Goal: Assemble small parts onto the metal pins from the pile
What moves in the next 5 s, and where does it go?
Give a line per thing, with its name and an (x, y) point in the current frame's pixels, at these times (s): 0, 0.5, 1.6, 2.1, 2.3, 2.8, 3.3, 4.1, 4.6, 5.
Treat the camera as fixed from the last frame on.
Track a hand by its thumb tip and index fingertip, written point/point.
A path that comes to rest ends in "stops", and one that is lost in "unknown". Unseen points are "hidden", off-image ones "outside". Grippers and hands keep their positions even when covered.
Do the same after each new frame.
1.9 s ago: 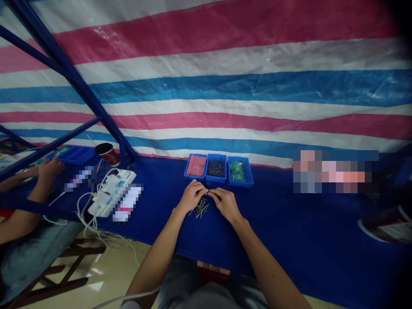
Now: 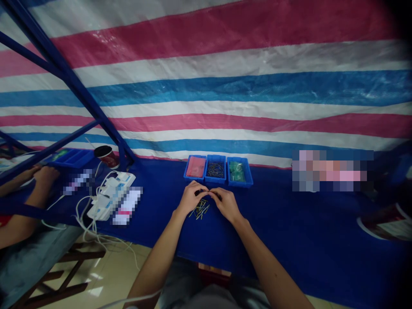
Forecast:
left hand: (209, 192)/(209, 192) (209, 191)/(209, 193) (207, 189)/(205, 198) (207, 188)/(202, 200) (208, 190)/(207, 193) (208, 190)/(208, 191) (207, 190)/(207, 191) (208, 190)/(207, 192) stops

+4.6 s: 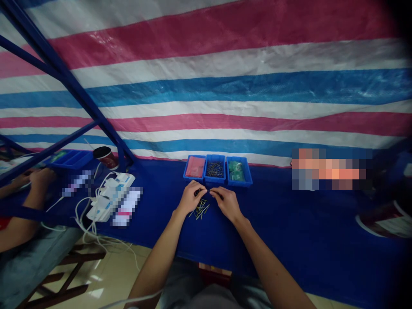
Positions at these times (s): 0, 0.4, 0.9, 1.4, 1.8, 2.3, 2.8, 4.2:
thin metal pin: (209, 191) (209, 191) (208, 192) (209, 191) (208, 191) (208, 191) (208, 192) (218, 179)
left hand: (207, 190)/(207, 193) (207, 190)/(206, 194) (207, 189)/(206, 196) (208, 191)/(207, 193) (208, 191)/(207, 193) (207, 190)/(207, 194) (207, 190)/(205, 196) (199, 183)/(199, 195)
right hand: (212, 192)/(209, 191) (212, 192)/(209, 192) (212, 193)/(208, 193) (212, 192)/(209, 193) (212, 192)/(208, 193) (211, 193)/(208, 193) (211, 193)/(208, 194) (222, 182)/(220, 182)

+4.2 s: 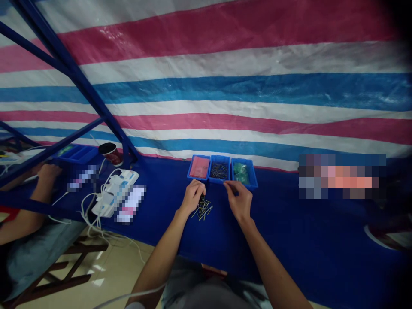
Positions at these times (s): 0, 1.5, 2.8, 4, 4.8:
thin metal pin: hidden (211, 206) (212, 195) stops
left hand: (203, 185)/(203, 196) (201, 182)/(202, 192) (213, 195)/(213, 197) stops
right hand: (227, 185)/(224, 184) (214, 204)/(214, 208) (216, 196)/(213, 197) (227, 191)/(220, 189) (217, 194)/(213, 198)

